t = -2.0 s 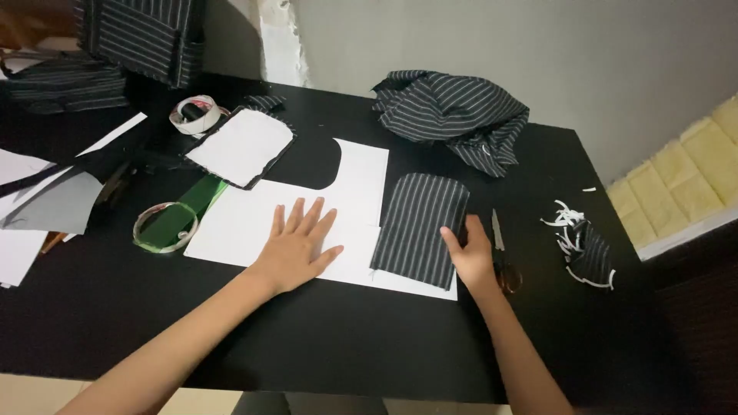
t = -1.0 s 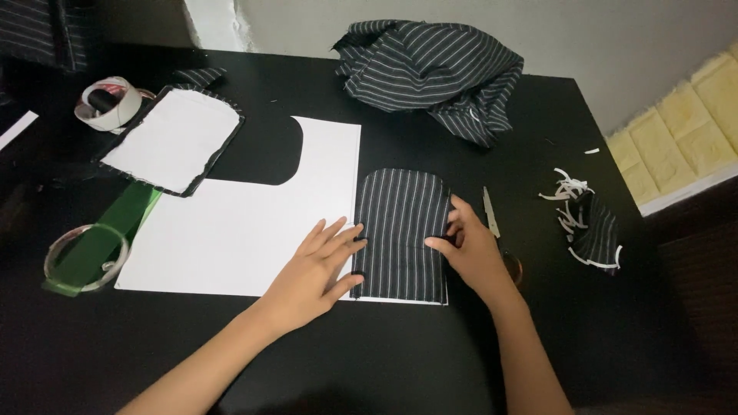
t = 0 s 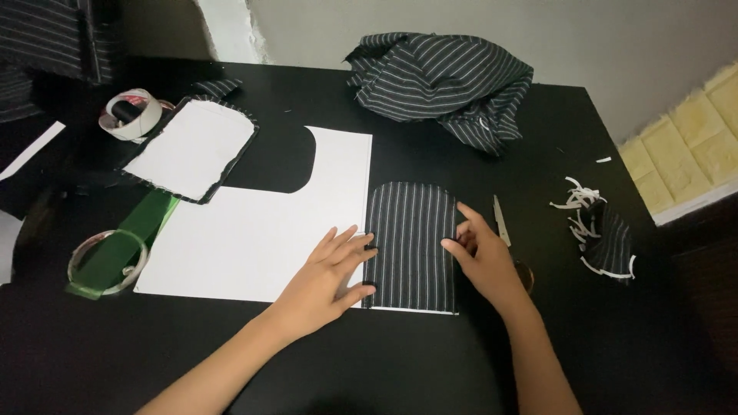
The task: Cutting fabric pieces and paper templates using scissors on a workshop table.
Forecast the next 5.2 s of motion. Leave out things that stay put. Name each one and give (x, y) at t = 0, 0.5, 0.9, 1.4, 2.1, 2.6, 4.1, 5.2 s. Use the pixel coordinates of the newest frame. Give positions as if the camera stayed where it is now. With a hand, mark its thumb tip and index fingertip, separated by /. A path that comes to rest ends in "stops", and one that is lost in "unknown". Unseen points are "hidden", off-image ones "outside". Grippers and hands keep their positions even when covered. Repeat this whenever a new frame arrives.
scissors with orange and black handles: (507, 244) (507, 244) (507, 244) (507, 244) (507, 244) (507, 244) (507, 244) (560, 277)
left hand: (374, 290)/(377, 255) (374, 294)/(377, 256) (370, 290)/(376, 251) (367, 289)/(373, 246) (364, 292)/(381, 272) (364, 293)/(383, 274) (374, 295)/(385, 273) (375, 299)/(390, 273)
right hand: (446, 243)/(460, 207) (446, 246)/(459, 208) (442, 246)/(452, 210) (450, 240)/(454, 208) (472, 229)/(465, 211) (437, 257)/(449, 215) (510, 214)/(507, 205) (576, 296)/(580, 316)

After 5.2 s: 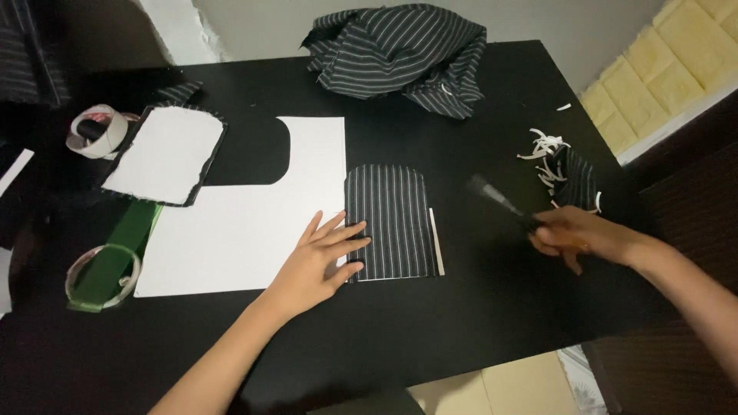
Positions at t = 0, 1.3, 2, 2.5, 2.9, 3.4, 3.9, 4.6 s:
striped fabric piece with rounded end: (389, 222) (389, 222) (389, 222) (392, 230) (372, 292) (362, 286) (347, 267) (337, 264)
white paper sheet with curved cutout: (274, 225) (274, 225) (274, 225) (275, 225) (279, 232) (287, 225) (299, 200) (308, 192)
scissors with orange and black handles: (525, 219) (511, 219) (509, 240) (519, 215) (542, 284) (528, 349) (367, 341) (333, 338)
left hand: (361, 267)/(371, 242) (364, 267)/(373, 243) (366, 267)/(375, 243) (362, 274)/(372, 253) (333, 303)/(347, 295) (332, 282)/(336, 274) (288, 221)/(288, 191) (284, 212)/(303, 184)
right hand: (540, 233)/(548, 252) (520, 229)/(544, 244) (534, 227)/(542, 272) (539, 201)/(534, 254) (568, 298)/(554, 317) (498, 342)/(478, 320) (363, 331)/(368, 287) (342, 316)/(354, 293)

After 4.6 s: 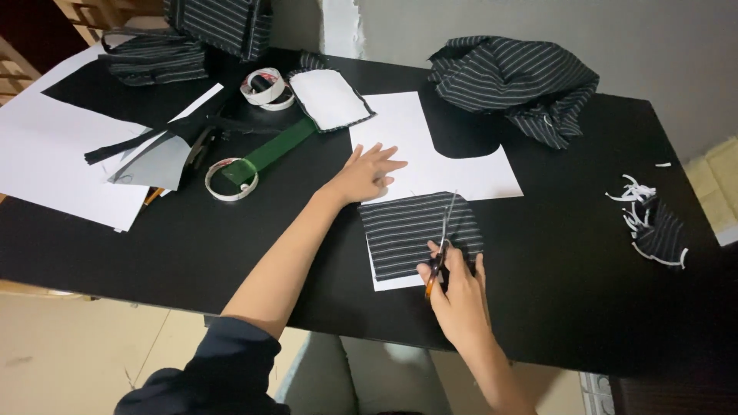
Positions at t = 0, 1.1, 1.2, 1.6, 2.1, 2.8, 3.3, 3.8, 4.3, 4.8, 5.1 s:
striped fabric piece with rounded end: (420, 235) (420, 234) (420, 234) (420, 234) (420, 234) (422, 259) (421, 280) (436, 252) (436, 244) stops
white paper sheet with curved cutout: (411, 171) (409, 172) (411, 170) (411, 170) (411, 170) (415, 189) (412, 205) (424, 185) stops
scissors with orange and black handles: (441, 254) (457, 255) (497, 272) (559, 265) (555, 268) (561, 275) (568, 285) (512, 330) (465, 368) stops
left hand: (385, 182)/(407, 165) (400, 202)/(407, 159) (395, 179)/(397, 139) (389, 289)/(382, 276) (385, 339)/(373, 288) (383, 344)/(376, 316) (376, 339)/(368, 343) (399, 304)/(397, 310) stops
right hand: (421, 270)/(434, 258) (433, 269)/(439, 258) (466, 280)/(461, 267) (562, 273)/(513, 263) (559, 277)/(510, 265) (563, 282)/(514, 273) (567, 299)/(521, 289) unknown

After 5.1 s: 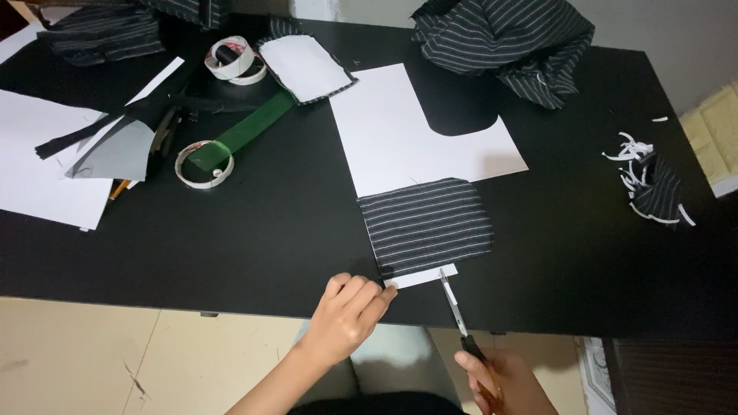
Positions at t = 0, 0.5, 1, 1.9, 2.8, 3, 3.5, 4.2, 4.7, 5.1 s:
scissors with orange and black handles: (466, 337) (467, 337) (468, 332) (474, 325) stops
left hand: (386, 287)/(391, 288) (401, 298)/(395, 283) (395, 286)/(381, 283) (393, 286)/(378, 291) (397, 289)/(384, 281) (397, 286)/(383, 278) stops
right hand: (459, 352)/(470, 381) (458, 350)/(471, 381) (461, 347)/(475, 378) (466, 338)/(478, 368) (467, 338)/(491, 372) (469, 337)/(490, 367) (469, 344)/(479, 366) (465, 335)/(487, 373) (473, 335)/(493, 373) (482, 337)/(488, 370)

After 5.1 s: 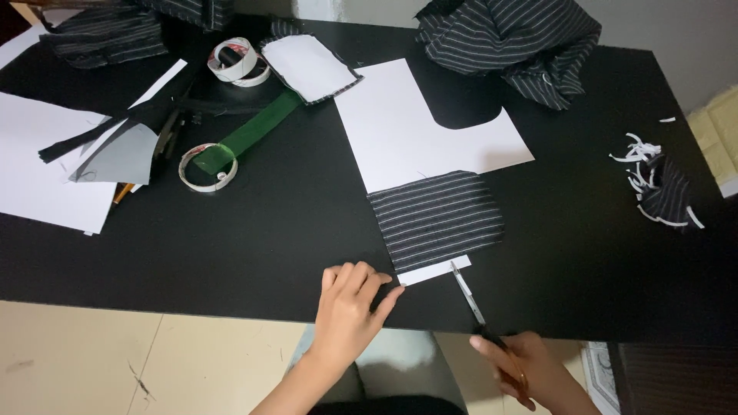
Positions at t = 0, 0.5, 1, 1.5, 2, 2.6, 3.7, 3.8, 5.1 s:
left hand: (401, 288)/(387, 282) (400, 285)/(394, 257) (400, 286)/(394, 261) (396, 284)/(393, 260) (434, 275)/(419, 293) (429, 274)/(429, 281) (431, 273)/(424, 290) (431, 275)/(426, 287) (436, 276)/(421, 279)
right hand: (488, 342)/(494, 375) (482, 345)/(495, 377) (476, 342)/(495, 378) (476, 342)/(490, 373) (471, 342)/(501, 373) (463, 343)/(483, 374) stops

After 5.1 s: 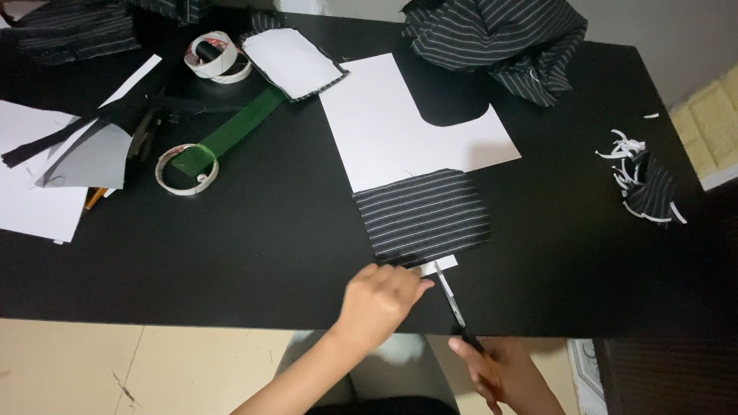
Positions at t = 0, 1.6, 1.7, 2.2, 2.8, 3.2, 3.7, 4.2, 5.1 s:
scissors with orange and black handles: (464, 327) (463, 323) (462, 325) (463, 324) (464, 324) (463, 325) (467, 323) (463, 314) (465, 305)
left hand: (427, 277)/(412, 281) (397, 277)/(411, 280) (396, 279)/(411, 282) (404, 279)/(413, 283) (403, 279)/(416, 280) (410, 277)/(417, 281) (419, 291)/(428, 288) (374, 257)/(379, 295) (417, 239)/(428, 235)
right hand: (449, 340)/(471, 373) (450, 336)/(476, 373) (451, 337)/(475, 373) (452, 336)/(478, 372) (454, 335)/(476, 371) (460, 338)/(468, 358) (450, 335)/(481, 372) (454, 326)/(478, 359) (455, 318)/(469, 350)

